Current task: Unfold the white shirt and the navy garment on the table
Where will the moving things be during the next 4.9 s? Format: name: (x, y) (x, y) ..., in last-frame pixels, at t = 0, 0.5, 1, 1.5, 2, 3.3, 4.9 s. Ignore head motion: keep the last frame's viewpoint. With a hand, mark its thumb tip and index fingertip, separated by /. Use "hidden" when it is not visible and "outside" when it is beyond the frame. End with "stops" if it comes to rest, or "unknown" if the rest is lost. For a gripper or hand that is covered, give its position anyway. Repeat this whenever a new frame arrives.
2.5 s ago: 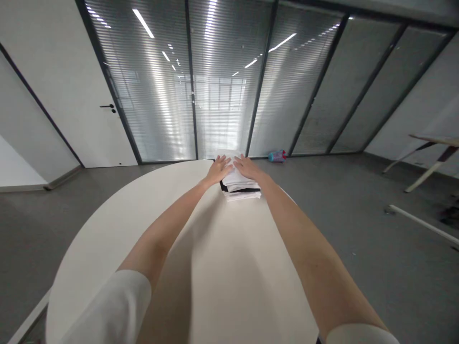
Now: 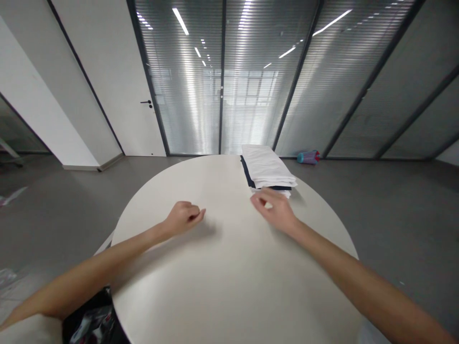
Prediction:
white shirt: (268, 166) (266, 166) (247, 166) (168, 172) (162, 171) (255, 191) (244, 215)
navy garment: (253, 183) (255, 185) (239, 187) (167, 198) (163, 197) (164, 177) (164, 177)
folded white garments: (276, 193) (269, 193) (254, 192) (186, 198) (182, 195) (178, 199) (178, 199)
left hand: (207, 211)/(195, 223) (248, 159)/(252, 164) (235, 162)/(233, 166) (158, 175)/(155, 180) (148, 177)/(149, 177) (217, 208)/(219, 207) (213, 227)/(213, 227)
right hand: (252, 200)/(250, 203) (276, 168)/(276, 171) unknown

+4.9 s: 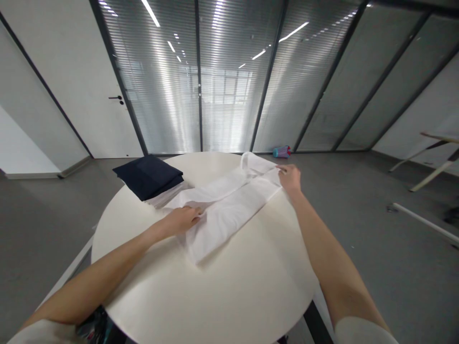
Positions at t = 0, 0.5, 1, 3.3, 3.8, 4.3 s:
white shirt: (228, 204) (225, 237) (223, 238) (232, 150) (251, 162) (227, 189)
left hand: (201, 219)/(201, 219) (209, 222)/(219, 220) (197, 203)/(198, 197) (234, 204)/(235, 177) (213, 195)/(218, 186) (218, 161)/(219, 159)

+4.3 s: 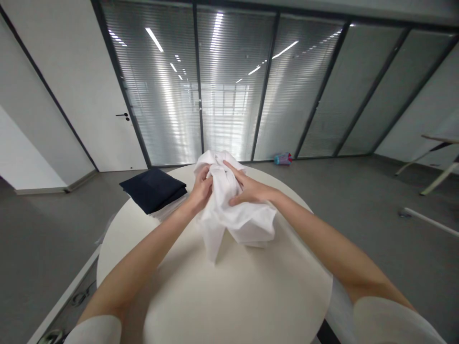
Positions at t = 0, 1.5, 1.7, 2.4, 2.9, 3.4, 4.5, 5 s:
white shirt: (229, 201) (225, 190) (224, 193) (220, 176) stops
left hand: (220, 173)/(221, 171) (226, 183)/(207, 169) (225, 190)/(211, 178) (145, 187)/(146, 184) (140, 191)/(144, 189) (141, 192)/(145, 190) (143, 191)/(146, 193) (131, 194)/(135, 191)

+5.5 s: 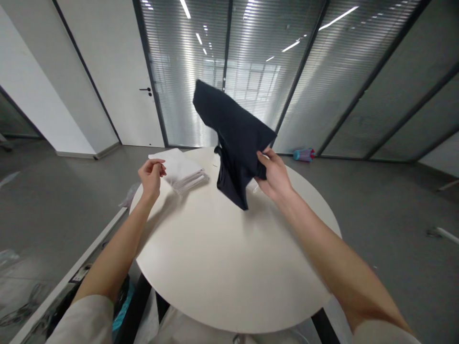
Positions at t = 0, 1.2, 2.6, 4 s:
navy garment: (235, 139) (258, 222) (231, 220) (238, 231)
left hand: (160, 165)/(163, 162) (195, 244)/(205, 232) (184, 245)/(197, 238) (223, 244)/(235, 209)
right hand: (254, 149)/(256, 148) (333, 230)/(337, 238) (271, 214)/(264, 213) (270, 206)/(265, 205)

